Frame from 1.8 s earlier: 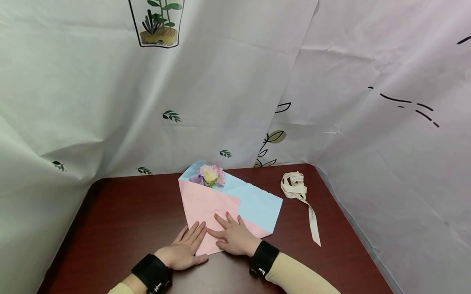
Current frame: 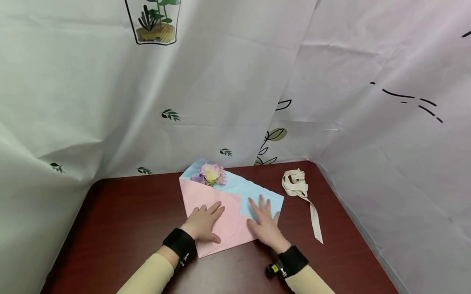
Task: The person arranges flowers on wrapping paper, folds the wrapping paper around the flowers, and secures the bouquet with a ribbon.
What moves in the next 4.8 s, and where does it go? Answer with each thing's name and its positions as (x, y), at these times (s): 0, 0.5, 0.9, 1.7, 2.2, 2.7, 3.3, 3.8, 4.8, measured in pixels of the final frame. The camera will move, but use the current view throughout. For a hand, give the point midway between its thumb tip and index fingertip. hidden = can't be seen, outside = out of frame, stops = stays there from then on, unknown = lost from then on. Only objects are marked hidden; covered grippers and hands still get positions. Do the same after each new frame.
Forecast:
flower bouquet in pink and blue wrapping paper: (225, 207) (225, 208) (227, 212) (224, 215) (220, 215) (215, 215) (213, 216) (211, 216) (208, 218)
left hand: (222, 227) (223, 228) (228, 234) (231, 236) (232, 235) (229, 235) (216, 225) (208, 227) (195, 245)
right hand: (250, 212) (277, 212) (284, 214) (262, 226) (252, 231) (248, 234) (244, 240) (242, 242) (238, 243)

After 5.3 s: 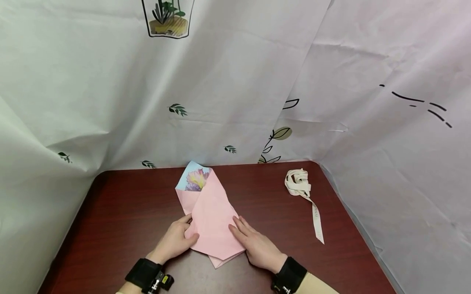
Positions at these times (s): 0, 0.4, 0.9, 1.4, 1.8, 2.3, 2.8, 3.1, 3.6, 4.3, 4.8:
left hand: (194, 240) (194, 231) (226, 248) (230, 264) (231, 270) stops
right hand: (240, 238) (239, 244) (239, 246) (238, 246) (235, 239) (226, 214) (222, 194) (221, 188) (219, 181) (216, 207) (216, 192)

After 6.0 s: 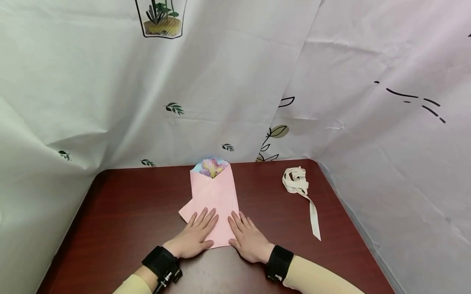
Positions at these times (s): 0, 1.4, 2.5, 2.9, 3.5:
left hand: (215, 231) (216, 236) (216, 237) (214, 236) (193, 208)
right hand: (229, 233) (235, 227) (232, 211) (225, 222) (229, 218)

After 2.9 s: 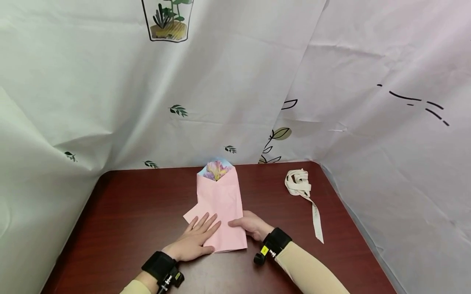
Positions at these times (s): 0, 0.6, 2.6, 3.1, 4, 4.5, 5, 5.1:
flower bouquet in pink and blue wrapping paper: (220, 207) (225, 203) hidden hidden (118, 221) stops
left hand: (217, 238) (196, 210) unknown
right hand: (228, 223) (232, 219) (230, 223) (232, 223) (234, 221) (238, 218) (287, 196) (301, 195)

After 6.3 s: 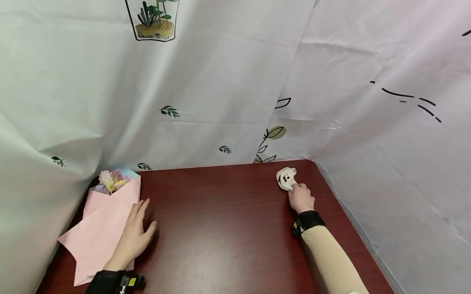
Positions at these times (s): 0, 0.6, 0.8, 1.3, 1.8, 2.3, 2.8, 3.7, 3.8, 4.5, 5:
cream ribbon: (287, 179) (230, 209) (227, 214) (230, 221) (229, 222) (228, 224) (229, 228) (224, 217) (234, 217) (227, 225) (234, 216)
left hand: (151, 212) (208, 198) (217, 208) (161, 206) (144, 214) (215, 222) (227, 236) (211, 229) (198, 227) (125, 239) (114, 239)
right hand: (293, 189) (237, 197) (230, 208) (270, 208) (287, 203) (253, 230) (254, 236) (265, 222) (278, 216) (314, 210) (340, 193)

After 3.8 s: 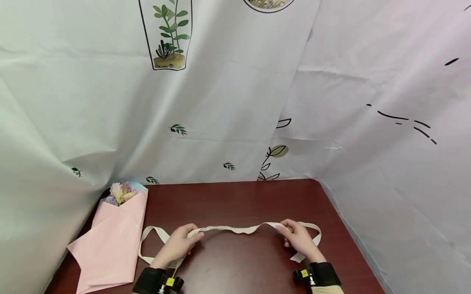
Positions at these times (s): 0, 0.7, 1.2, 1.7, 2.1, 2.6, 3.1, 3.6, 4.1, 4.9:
cream ribbon: (235, 230) (228, 238) (235, 229) (233, 243) (235, 231) (239, 209) (240, 216) (230, 215) (231, 219) (229, 219)
left hand: (200, 239) (130, 247) (119, 247) (145, 235) (192, 245) (207, 226) (209, 254) (186, 230) (178, 240) (116, 249)
right hand: (279, 232) (315, 227) (341, 210) (292, 226) (263, 233) (268, 214) (269, 214) (264, 225) (269, 224) (271, 224)

